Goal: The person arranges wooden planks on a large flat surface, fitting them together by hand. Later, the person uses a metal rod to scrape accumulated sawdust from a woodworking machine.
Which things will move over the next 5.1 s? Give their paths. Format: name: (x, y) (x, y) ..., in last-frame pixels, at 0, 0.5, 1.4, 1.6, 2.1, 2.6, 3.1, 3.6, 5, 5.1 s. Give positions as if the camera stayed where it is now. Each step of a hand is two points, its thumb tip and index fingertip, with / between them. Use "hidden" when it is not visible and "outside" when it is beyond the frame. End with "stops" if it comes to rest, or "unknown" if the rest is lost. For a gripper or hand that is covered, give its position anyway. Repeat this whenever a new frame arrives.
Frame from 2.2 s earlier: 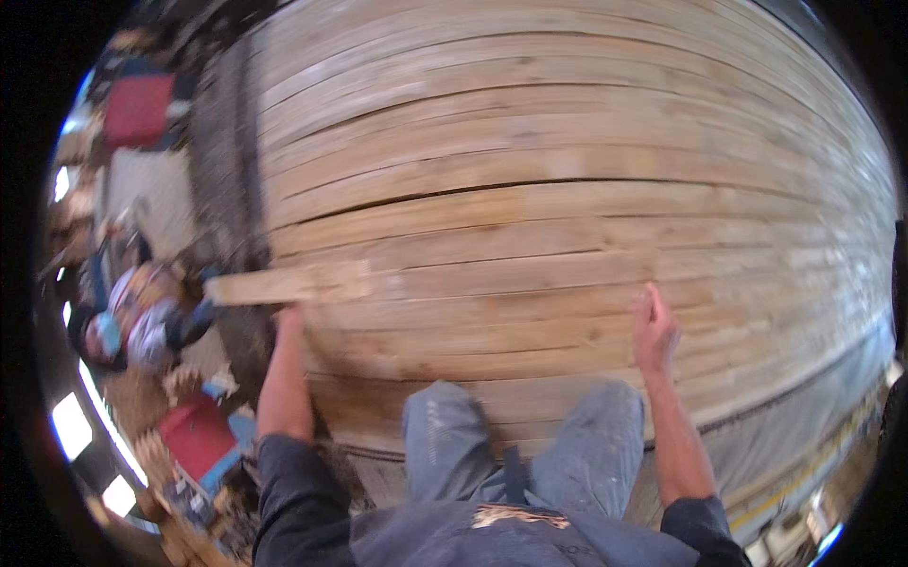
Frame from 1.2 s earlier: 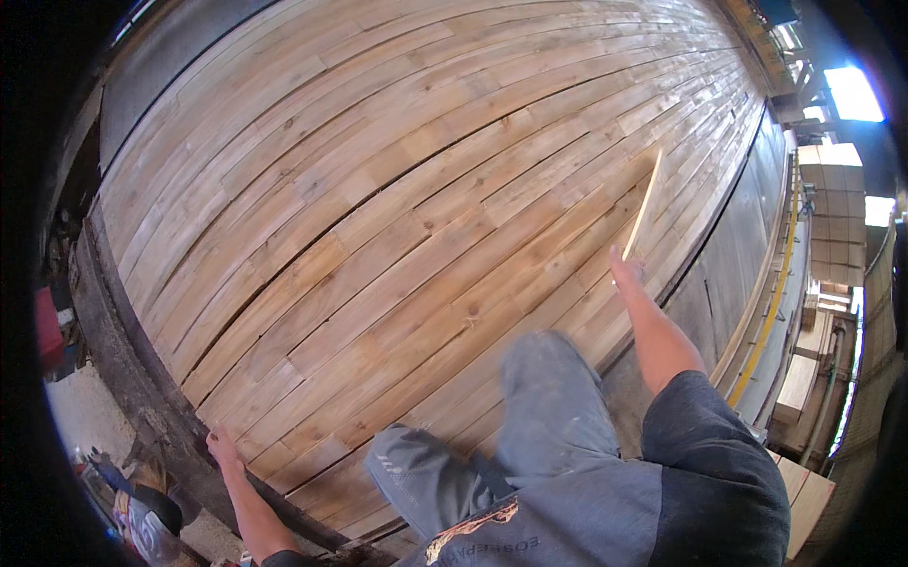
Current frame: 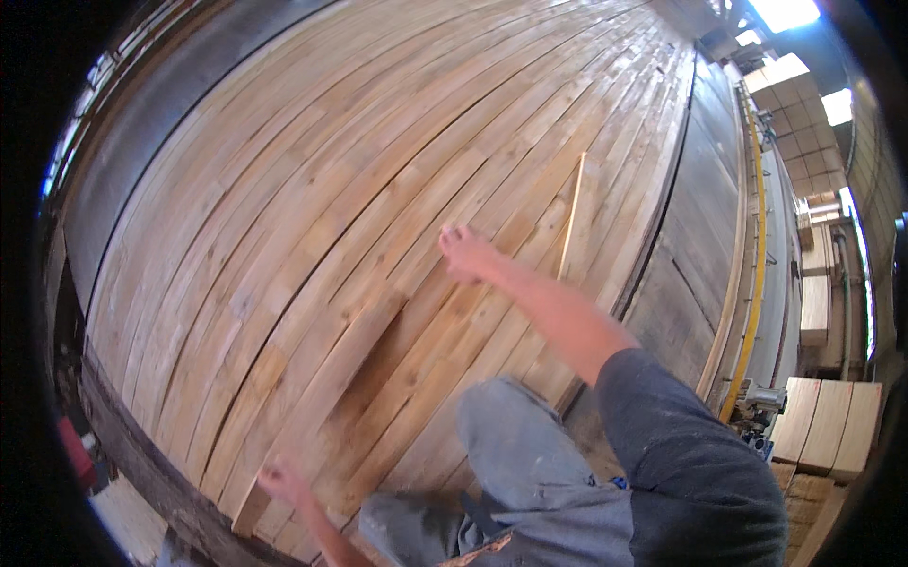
short tan wooden plank: (284, 454) (306, 412) (305, 416) (304, 413) (303, 429) (257, 496) (254, 490) (265, 472) (279, 462) (280, 465)
long tan wooden plank: (377, 319) (429, 252) (449, 228) (442, 229) (443, 243) (343, 386) (350, 366) (370, 324) stops
left hand: (277, 459)/(260, 465) (254, 477)/(254, 483) (386, 294)/(387, 308) (396, 289)/(395, 302) (401, 298)/(392, 310) (282, 453)/(264, 473) (286, 453)/(277, 455) (280, 466)/(263, 469) (246, 510)/(239, 520) (247, 511)/(241, 521)
right hand: (455, 266)/(443, 235) (449, 260)/(437, 241) (551, 153)/(533, 140) (545, 154)/(526, 142) (518, 161)/(529, 150) (448, 278)/(438, 250) (445, 274)/(439, 246) (405, 307)/(388, 277) (378, 382)/(356, 347) (377, 384)/(357, 347)

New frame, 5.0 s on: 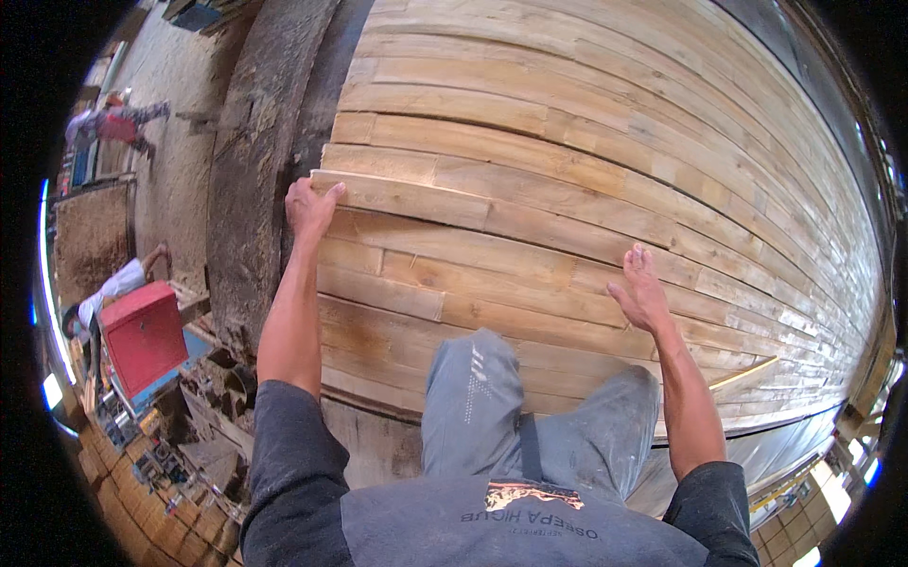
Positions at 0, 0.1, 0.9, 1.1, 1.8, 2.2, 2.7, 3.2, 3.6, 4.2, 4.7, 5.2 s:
loose pale wooden plank: (738, 377) (738, 377) (738, 377) (734, 381) (787, 314) (784, 307) (822, 329) (813, 318) (812, 319) (848, 280) stops
short tan wooden plank: (400, 198) (396, 201) (393, 175) (393, 175) hidden hidden hidden hidden hidden hidden hidden hidden
left hand: (338, 189)/(312, 185) (336, 191)/(311, 187) (581, 215)/(586, 185) (717, 293)/(735, 268) (730, 302)/(743, 282) (775, 303)/(783, 288) (770, 309)/(778, 293) (763, 305)/(766, 287) (808, 294)/(814, 286) (810, 297)/(817, 289) stops
right hand: (611, 288)/(630, 253) (610, 288)/(630, 254) (710, 374)/(726, 392) (702, 384)/(716, 403) (760, 336)/(771, 342) (760, 336)/(769, 341) (806, 342)/(812, 348) (800, 338)/(806, 343) (800, 340)/(807, 346) (843, 292)/(849, 294) stops

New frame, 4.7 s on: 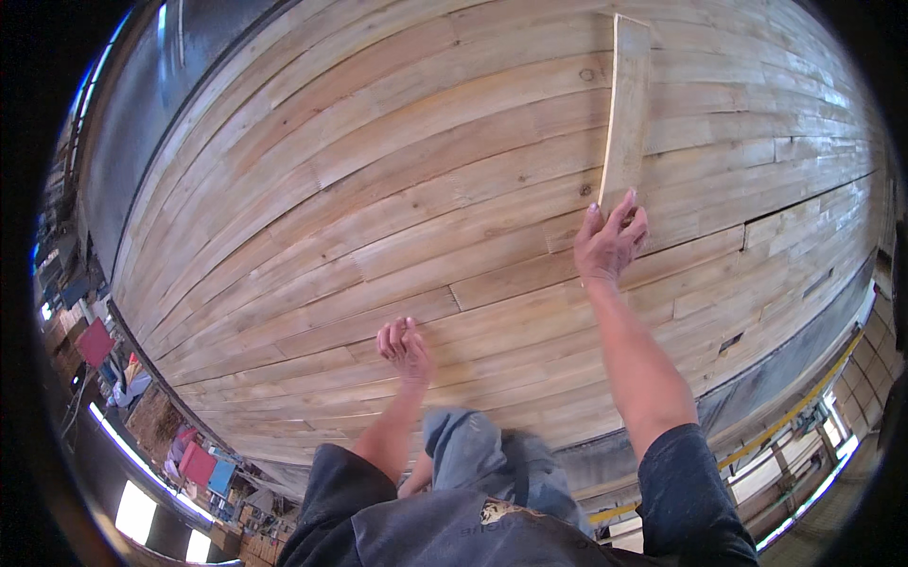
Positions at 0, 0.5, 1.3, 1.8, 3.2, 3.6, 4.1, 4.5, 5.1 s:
loose pale wooden plank: (624, 128) (623, 147) (545, 125) stops
long reddish wooden plank: (603, 251) (603, 251) (600, 196) (615, 202) (604, 210) (602, 212) (598, 210) stops
left hand: (417, 335)/(410, 319) (425, 330)/(417, 313) (422, 318)/(411, 306) (469, 282)/(464, 272) (405, 294)/(403, 295) (406, 295)/(405, 295) (405, 295)/(403, 294) (406, 287)/(403, 285) (410, 290)/(408, 288)
right hand: (596, 206)/(635, 189) (606, 201)/(644, 189) (754, 198)/(750, 195) (765, 198)/(761, 192) (751, 198)/(750, 187) (752, 202)/(750, 194) (755, 186)/(750, 179) (734, 194)/(746, 183) (720, 195)/(739, 185)

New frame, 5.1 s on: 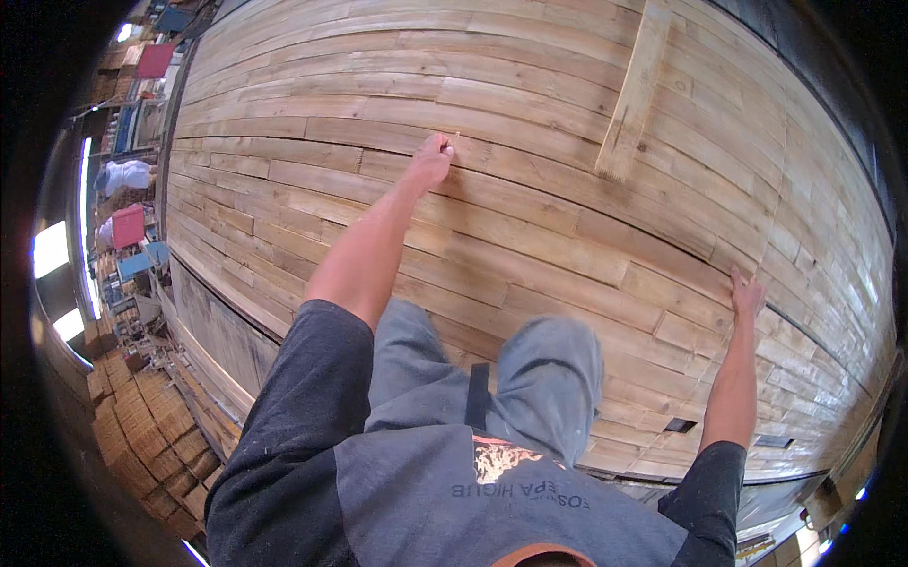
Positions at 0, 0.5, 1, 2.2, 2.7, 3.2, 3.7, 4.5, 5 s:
long reddish wooden plank: (624, 206) (650, 232) stops
medium pale wooden plank: hidden (615, 336) (611, 313) (624, 330) (587, 353) (587, 353) (606, 349) (626, 344) (616, 337)
long pale wooden plank: hidden (408, 284) (408, 284) (408, 284) (386, 268) (374, 274) (416, 261) (424, 268) (424, 268)
left hand: (448, 151)/(446, 152) (341, 274)/(348, 269) (483, 275)/(417, 251) (361, 255)/(336, 241) (322, 243)/(313, 220) (322, 241)/(309, 221) (353, 238)/(308, 219) (466, 284)/(417, 253) unknown
right hand: (734, 269)/(752, 277) (706, 338)/(725, 340) (679, 342)/(699, 346) (704, 348)/(710, 343) (505, 297)/(520, 307) (505, 308)/(507, 327) (531, 291)/(541, 295) (707, 381)/(721, 391) (717, 378)/(717, 371)

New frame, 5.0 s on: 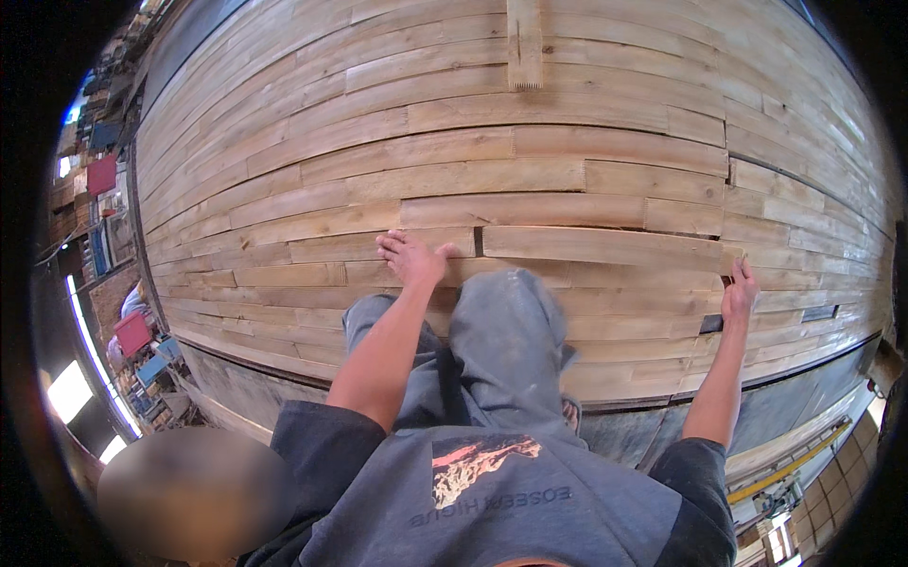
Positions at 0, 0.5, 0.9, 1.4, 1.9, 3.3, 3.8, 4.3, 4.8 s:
knotted wooden plank: (655, 183) (655, 183) (655, 183) (655, 183) (655, 183) (660, 180) (634, 181) stops
right hand: (735, 262)/(732, 255) (708, 258)/(717, 267) (678, 248)/(697, 251) (691, 252)/(703, 242) (686, 252)/(696, 247) (731, 191)/(742, 181) (680, 194)/(706, 188) (704, 220)/(730, 218) (714, 228)/(724, 216)

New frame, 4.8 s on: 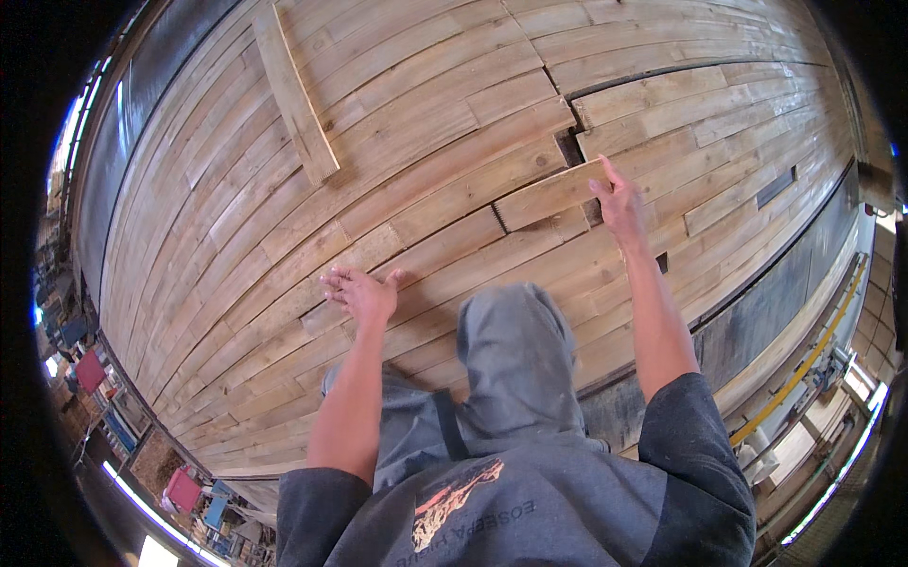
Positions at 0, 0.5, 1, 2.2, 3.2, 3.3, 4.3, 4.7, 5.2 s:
loose pale wooden plank: (292, 94) (292, 94) (292, 94) (292, 94) (439, 89) (436, 86) (517, 107) (791, 205) (801, 205)
short brown wooden plank: (550, 196) (548, 199) (547, 201) (526, 206) (526, 206) (526, 206) hidden hidden hidden
left hand: (396, 276)/(333, 269) (397, 273)/(333, 269) (399, 272)/(333, 269) (382, 264)/(326, 255) (428, 208)/(402, 189) (431, 212)/(406, 194) (472, 236)/(448, 211) (739, 238)/(750, 215) (753, 227)/(766, 210)
right hand: (592, 184)/(602, 162) (589, 182)/(596, 161) (590, 187)/(598, 167) (497, 218)/(568, 176) (675, 136)/(698, 133) (674, 141)/(698, 135) (669, 144)/(686, 132) (784, 163)/(780, 155) (787, 178)/(788, 164)

